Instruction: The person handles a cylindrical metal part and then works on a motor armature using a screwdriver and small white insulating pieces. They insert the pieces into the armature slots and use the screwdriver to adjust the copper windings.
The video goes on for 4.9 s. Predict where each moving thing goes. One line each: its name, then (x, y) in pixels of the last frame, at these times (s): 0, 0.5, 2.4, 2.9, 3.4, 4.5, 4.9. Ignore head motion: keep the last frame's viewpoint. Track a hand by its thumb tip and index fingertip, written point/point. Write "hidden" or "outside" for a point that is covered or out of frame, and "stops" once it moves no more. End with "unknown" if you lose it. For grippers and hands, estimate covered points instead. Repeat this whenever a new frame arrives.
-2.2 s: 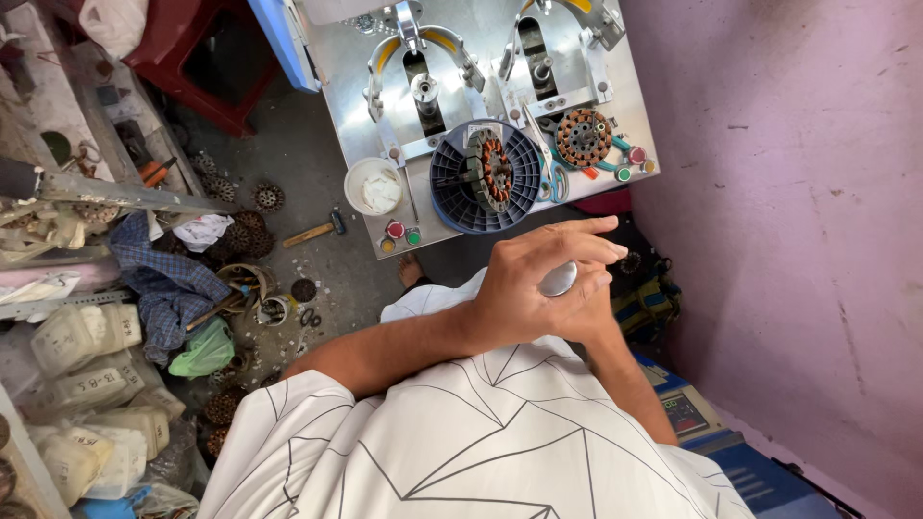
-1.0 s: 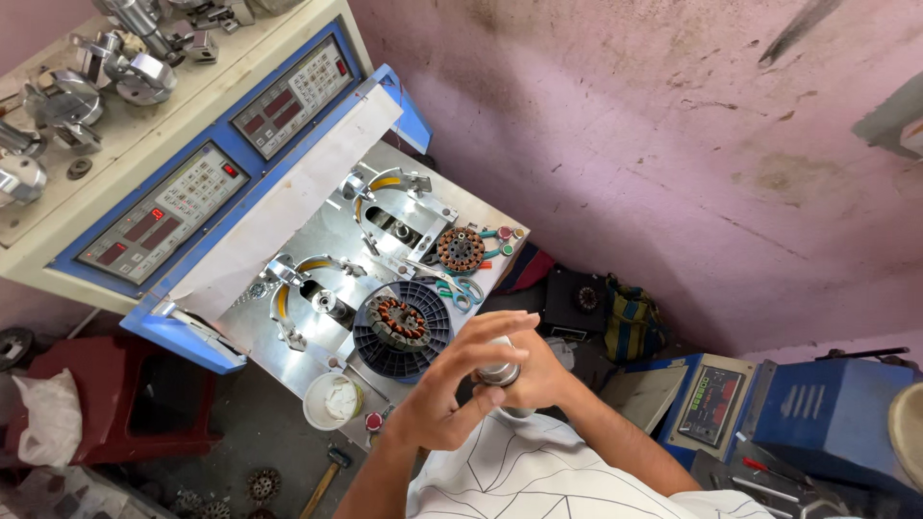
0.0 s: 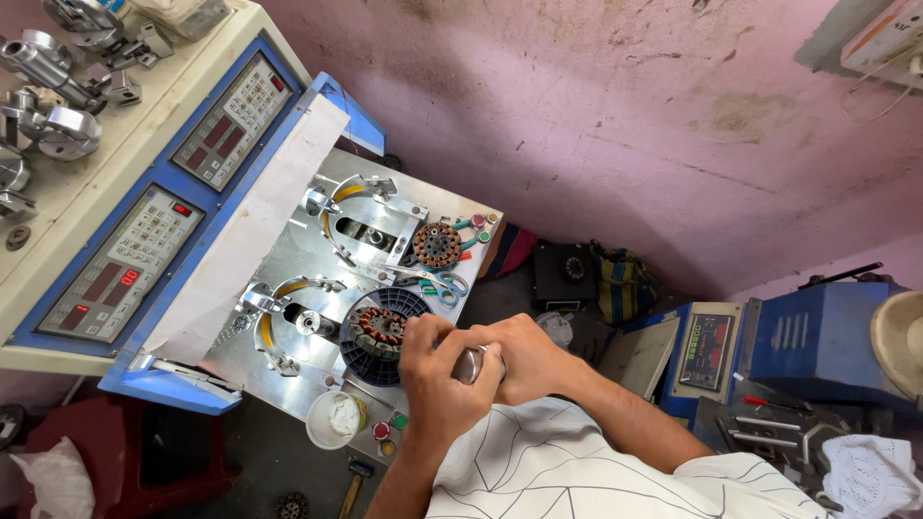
stainless steel bottle: (487, 369) (519, 345) hidden hidden hidden (603, 171) (609, 163)
steel bottle cap: (467, 365) (452, 332) hidden hidden hidden (602, 110) (608, 142)
left hand: (491, 354)/(483, 340) (480, 340)/(437, 307) unknown
right hand: (487, 381)/(470, 354) (502, 366)/(505, 338) unknown

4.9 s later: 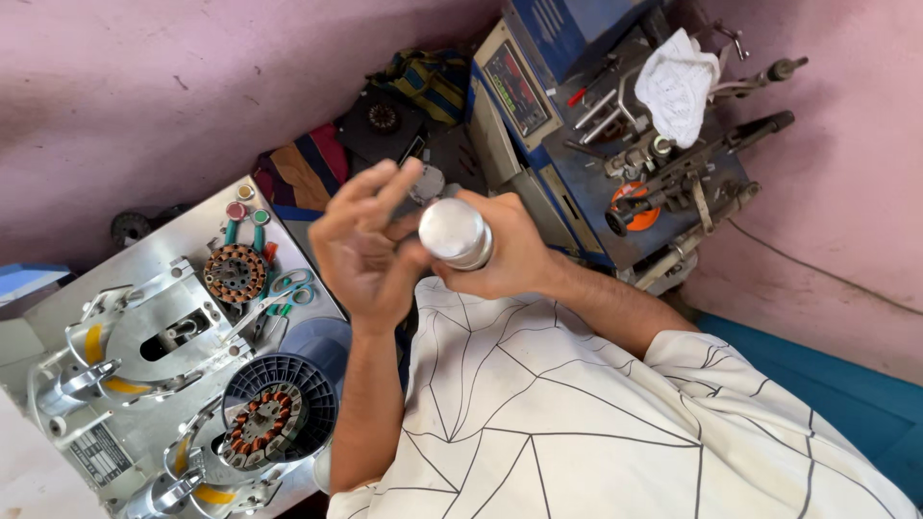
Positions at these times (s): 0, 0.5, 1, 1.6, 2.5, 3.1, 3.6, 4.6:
stainless steel bottle: (469, 248) (474, 273) (474, 271) (506, 258) (609, 90) hidden hidden hidden
steel bottle cap: (451, 231) (458, 268) (460, 268) (501, 257) (629, 74) hidden hidden hidden
copper-wound motor armature: (263, 424) (263, 424) (263, 424) (263, 424) (263, 424) (263, 424) (263, 424) (282, 420)
small green-handled screwdriver: (278, 310) (278, 310) (278, 310) (278, 310) (278, 310) (278, 310) (249, 345) (217, 383)
left hand: (417, 232)/(364, 196) (507, 307)/(457, 203) (520, 304)/(440, 196) (552, 250)/(555, 202) (484, 268)/(464, 229) (464, 296)/(447, 256) (293, 427)/(262, 436) (290, 456)/(273, 455)
right hand: (436, 284)/(442, 236) (448, 289)/(465, 248) (445, 288)/(459, 239) (487, 263)/(486, 235) (567, 86)/(611, 54) (632, 108)/(712, 86) (321, 285)/(309, 278) (235, 341)/(236, 332)

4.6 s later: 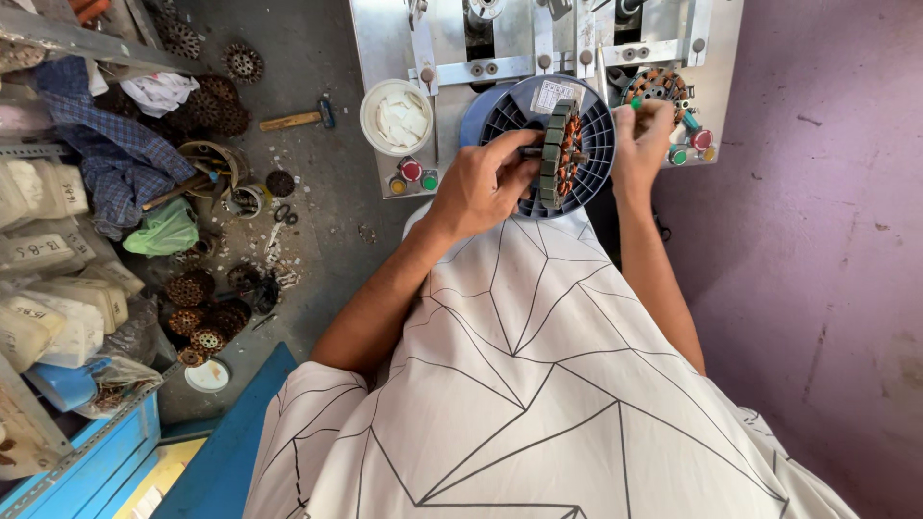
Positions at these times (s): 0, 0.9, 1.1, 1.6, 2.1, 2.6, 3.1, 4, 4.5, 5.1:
copper-wound motor armature: (560, 153) (571, 159) (562, 165) (550, 176) stops
blue-handled scissors: (601, 79) (605, 107) (605, 115) (678, 227) (604, 265) (606, 249) stops
small green-handled screwdriver: (636, 105) hidden hidden (698, 276) (659, 310) (658, 297) (657, 294) (676, 286) (673, 286) (668, 288)
left hand: (535, 163)/(539, 141) (593, 165)/(591, 132) (588, 166)/(581, 147) (578, 162)/(578, 147) (589, 152)/(581, 144) (596, 151)/(585, 143) (598, 148)/(585, 140) (608, 127)/(597, 130) stops
right hand: (623, 96)/(632, 101) (596, 152)/(614, 152) (602, 155)/(622, 147) (655, 271)/(654, 247) (614, 318)/(608, 305) (610, 300)/(605, 284) (611, 297)/(605, 280) (618, 290)/(610, 278) (615, 288)/(608, 278) (609, 291)/(609, 280)

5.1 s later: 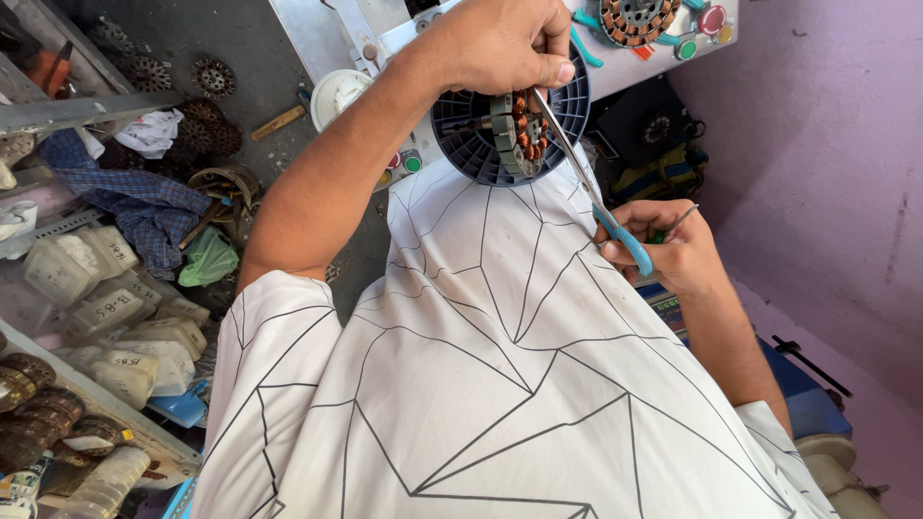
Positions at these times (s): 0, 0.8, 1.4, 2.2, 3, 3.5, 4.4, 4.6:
small green-handled screwdriver: (663, 235) (650, 208) (633, 176) (623, 180) (598, 172) (634, 152) (664, 202) (611, 205)
left hand: (567, 68)/(553, 69) (566, 92)/(549, 105) (553, 134)/(542, 143) (550, 170)/(544, 158) (536, 132)/(535, 125) (537, 151)/(537, 145) (533, 140)/(531, 139) (531, 128)/(532, 124)
right hand: (602, 247)/(600, 233) (557, 80)/(576, 67) (591, 113)/(581, 108) (557, 144)/(561, 139) (568, 129)/(572, 120) (566, 120)/(577, 114) (565, 141)/(573, 139) (575, 147)/(572, 145)

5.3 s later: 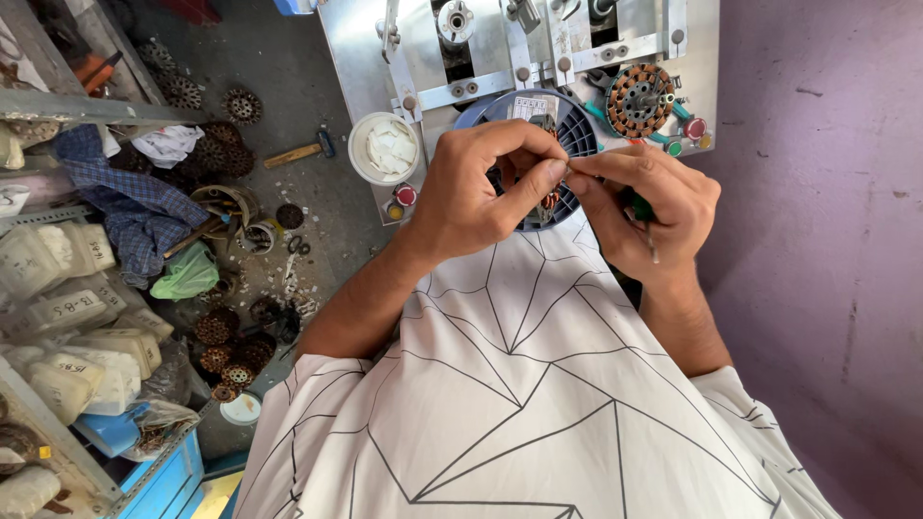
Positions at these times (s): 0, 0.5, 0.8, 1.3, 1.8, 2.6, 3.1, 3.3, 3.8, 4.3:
copper-wound motor armature: (538, 170) (546, 172) (546, 176) (546, 174) (547, 171) (547, 169) (548, 175) (547, 171) (559, 173) (555, 170)
small green-handled screwdriver: (643, 216) (646, 203) (625, 225) (622, 223) (644, 196) (610, 230) (618, 196) (654, 194) (635, 221) (619, 219)
left hand: (559, 167)/(558, 163) (560, 161)/(557, 158) (569, 162)/(564, 136) (563, 164)/(563, 154) (558, 160)/(556, 163) (541, 158)/(543, 158) (544, 158)/(546, 158) (544, 161)/(546, 161) (560, 147)/(556, 151) (571, 148)/(568, 150)
right hand: (575, 170)/(591, 161) (581, 176)/(600, 173) (585, 156)/(598, 159) (573, 167)/(588, 164) (592, 139)/(610, 140) (556, 186)/(573, 176) (570, 174)/(580, 165) (578, 159)/(590, 153) (591, 169)/(614, 149) (583, 156)/(589, 154)

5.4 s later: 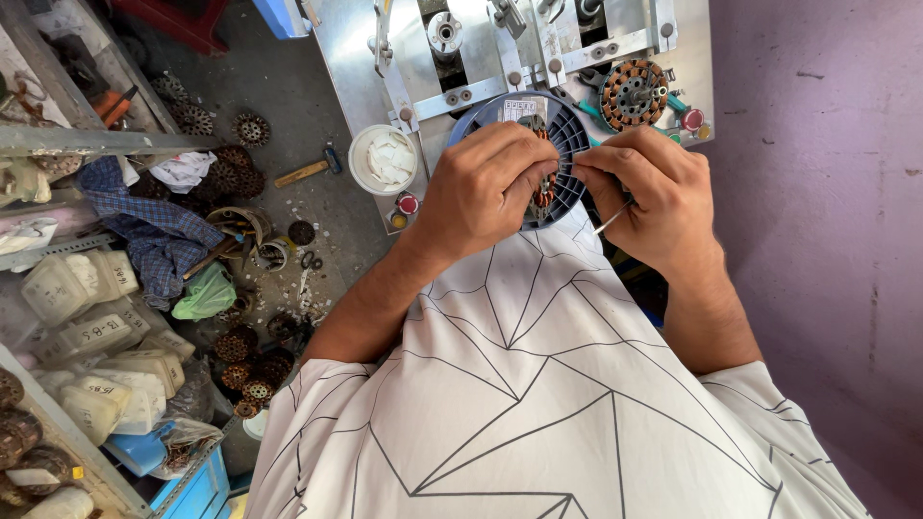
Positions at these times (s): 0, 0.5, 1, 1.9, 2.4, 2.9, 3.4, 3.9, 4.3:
small green-handled screwdriver: (625, 206) (618, 241) (626, 187) (606, 210) (663, 201) (637, 204) (632, 218) (643, 189) (643, 181)
left hand: (552, 165)/(550, 155) (550, 166)/(547, 160) (544, 175)/(548, 167) (548, 167)/(551, 161) (550, 155)/(547, 153) (565, 160)/(561, 155) (572, 170)/(570, 159) (583, 181)/(568, 156) (568, 179)/(593, 171)
right hand: (575, 169)/(587, 160) (576, 183)/(578, 177) (578, 169)/(581, 165) (570, 171)/(575, 170) (610, 161)/(621, 163) (585, 152)/(594, 146) (585, 161)/(592, 159) (588, 169)/(596, 162) (576, 185)/(581, 176)

